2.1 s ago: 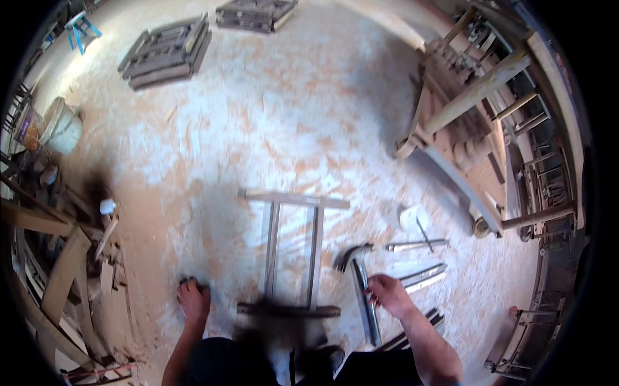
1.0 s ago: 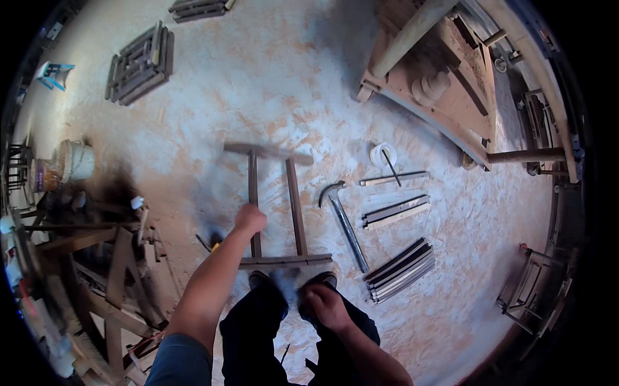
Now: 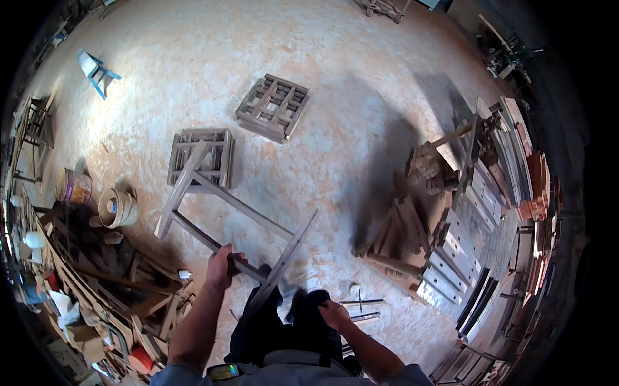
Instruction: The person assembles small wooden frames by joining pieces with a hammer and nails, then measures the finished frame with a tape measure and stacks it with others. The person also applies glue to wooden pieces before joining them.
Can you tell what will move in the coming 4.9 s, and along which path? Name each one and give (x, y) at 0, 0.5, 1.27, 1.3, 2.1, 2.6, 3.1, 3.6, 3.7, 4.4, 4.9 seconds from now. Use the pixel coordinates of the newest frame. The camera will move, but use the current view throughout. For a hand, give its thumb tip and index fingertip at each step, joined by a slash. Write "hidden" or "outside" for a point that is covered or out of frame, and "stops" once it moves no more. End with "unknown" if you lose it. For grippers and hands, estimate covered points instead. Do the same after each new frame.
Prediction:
wooden frame with two crossbars: (235, 224) (261, 133) (273, 103) (273, 103) (271, 106) (271, 108) (271, 108) stops
left hand: (232, 248)/(235, 250) (255, 157)/(257, 161) (273, 116)/(273, 118) (273, 116)/(273, 118) (268, 117)/(268, 122) (267, 118)/(267, 122) (266, 118)/(267, 122) (267, 151)/(259, 151) (265, 153)/(254, 149) (236, 114)/(233, 119) (266, 134)/(261, 136)
right hand: (319, 307)/(324, 305) (311, 177)/(315, 167) (303, 154)/(309, 153) (303, 154)/(309, 153) (304, 154)/(309, 153) (305, 154)/(310, 154) (305, 152)/(311, 152) (304, 155)/(309, 155) (304, 158)/(309, 158) (276, 186)/(273, 194) (244, 256)/(248, 250)

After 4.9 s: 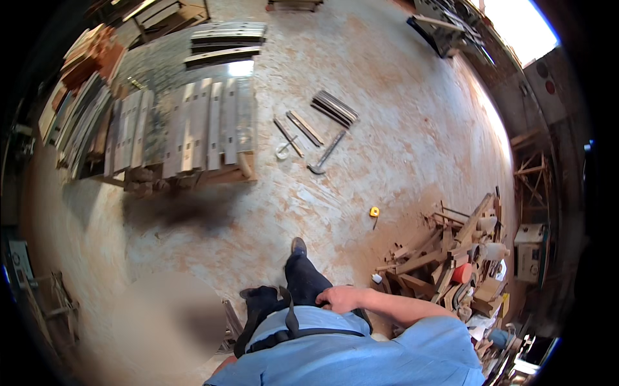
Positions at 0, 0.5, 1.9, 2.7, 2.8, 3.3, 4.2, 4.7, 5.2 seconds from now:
wooden rail with two mortises: hidden hidden (172, 132) (172, 132) (172, 132) (172, 132) (169, 132) (179, 97) (229, 97)
left hand: (246, 351)/(247, 349) (265, 317)/(264, 314) (244, 193)/(237, 194) (218, 178)/(222, 181) (219, 178)/(223, 181) (199, 199)/(202, 201) (161, 159)/(170, 172) (191, 136)/(197, 140) (133, 148)/(132, 148)
right hand: (323, 311)/(318, 306) (368, 286)/(357, 280) (367, 167)/(366, 167) (330, 175)/(332, 174) (330, 175)/(332, 175) (333, 174)/(335, 175) (324, 163)/(327, 165) (211, 115)/(214, 118) (228, 104)/(230, 107)

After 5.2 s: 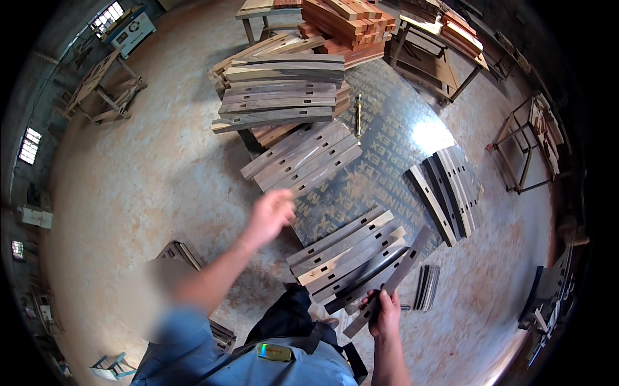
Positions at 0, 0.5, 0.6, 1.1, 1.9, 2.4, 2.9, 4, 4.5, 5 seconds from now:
wooden rail with two mortises: (391, 282) (392, 296) (392, 296) (363, 275) (333, 262) (349, 233) (376, 293) (403, 345) (391, 359) (400, 377)
wooden rail with two mortises: (280, 89) (280, 89) (280, 89) (278, 94) (276, 101) (279, 88) (368, 274) (407, 342) (395, 359) (397, 378)
left hand: (288, 207)/(289, 197) (233, 180)/(234, 173) (222, 174)/(225, 167) (208, 97)/(207, 104) (214, 93)/(219, 92) (210, 113)/(222, 109) (294, 286)/(310, 274) (378, 360)/(382, 341) (376, 379)/(369, 370) outside
right hand: (383, 289)/(380, 287) (382, 308)/(381, 307) (383, 307)/(379, 307) (376, 275)/(352, 273) (343, 266)/(321, 263) (342, 230)/(337, 230) (376, 295)/(370, 284) (392, 369)/(391, 364) (400, 377)/(397, 371) (414, 378)/(412, 378)

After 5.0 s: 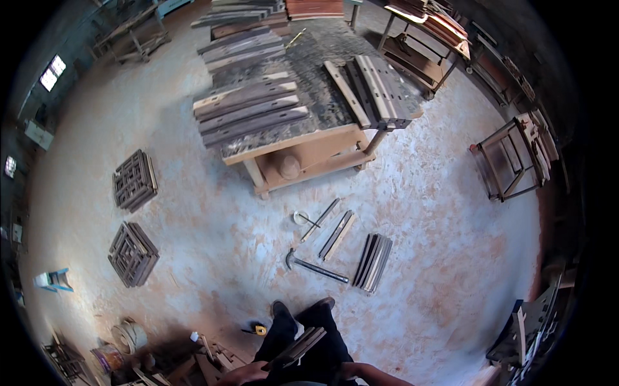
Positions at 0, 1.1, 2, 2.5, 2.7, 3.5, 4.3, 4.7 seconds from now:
wooden rail with two mortises: (302, 348) (268, 256) stops
wooden rail with two mortises: (294, 345) (262, 254) (248, 242) (277, 243) (277, 246) (282, 243) stops
thin dark glue brush: (309, 220) (309, 220) (303, 216) (309, 216) (312, 216) (308, 223) (303, 229) (302, 233)
left hand: (268, 375)/(271, 370) (260, 277)/(251, 268) (251, 265)/(247, 257) (277, 261)/(278, 257) (277, 260)/(277, 257) (280, 250)/(283, 250) (284, 252)/(285, 253) (284, 254)/(282, 254)
right hand: (333, 373)/(331, 373) (321, 240)/(325, 239) (304, 213)/(305, 212) (313, 209)/(312, 214) (317, 206)/(315, 213) (316, 217)/(315, 218) (308, 223)/(308, 226) (304, 229)/(305, 229)

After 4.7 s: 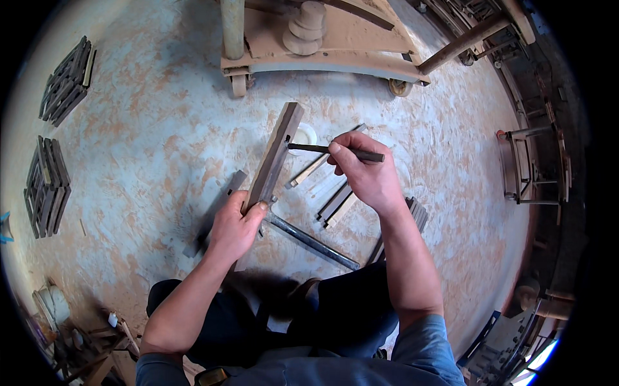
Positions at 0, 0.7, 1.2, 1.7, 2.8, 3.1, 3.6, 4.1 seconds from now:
wooden rail with two mortises: (266, 179) (266, 184) (237, 166) (221, 157) (230, 158) (234, 164) (227, 165) (224, 163)
thin dark glue brush: (336, 151) (339, 140) (343, 141) (292, 196) (285, 220) (285, 225) (287, 213) (303, 200)
left hand: (262, 205)/(256, 204) (255, 200)/(264, 200) (226, 170)/(233, 172) (215, 156)/(226, 155) (225, 161)/(234, 160) (229, 166)/(234, 164) (214, 161)/(231, 174) (212, 164)/(228, 172)
right hand: (334, 145)/(332, 148) (351, 131)/(344, 138) (374, 135)/(361, 137) (302, 193)/(297, 194) (285, 227)/(284, 218) (280, 232)/(283, 224) (292, 213)/(290, 213) (310, 198)/(303, 199)

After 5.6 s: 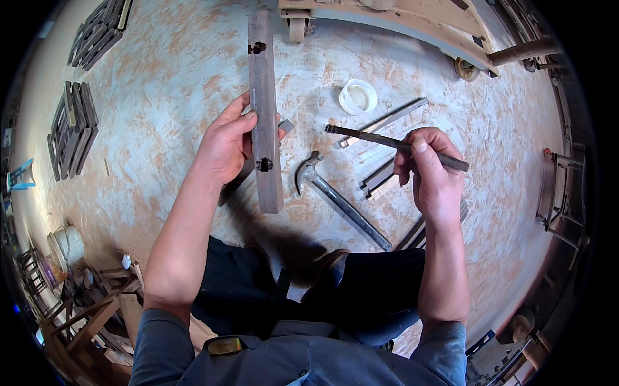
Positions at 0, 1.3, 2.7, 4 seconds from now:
wooden rail with two mortises: (248, 168) (256, 158) (289, 139) (308, 149)
wooden rail with two mortises: (264, 109) (226, 158) stops
thin dark glue brush: (398, 145) (404, 111) (430, 90) (402, 112)
left hand: (255, 111)/(264, 99) (255, 172)/(245, 162) (292, 150)/(288, 149) (310, 158)/(311, 159)
right hand: (415, 137)/(406, 143) (405, 111)/(401, 108) (448, 83)/(440, 91) (411, 101)/(401, 109)

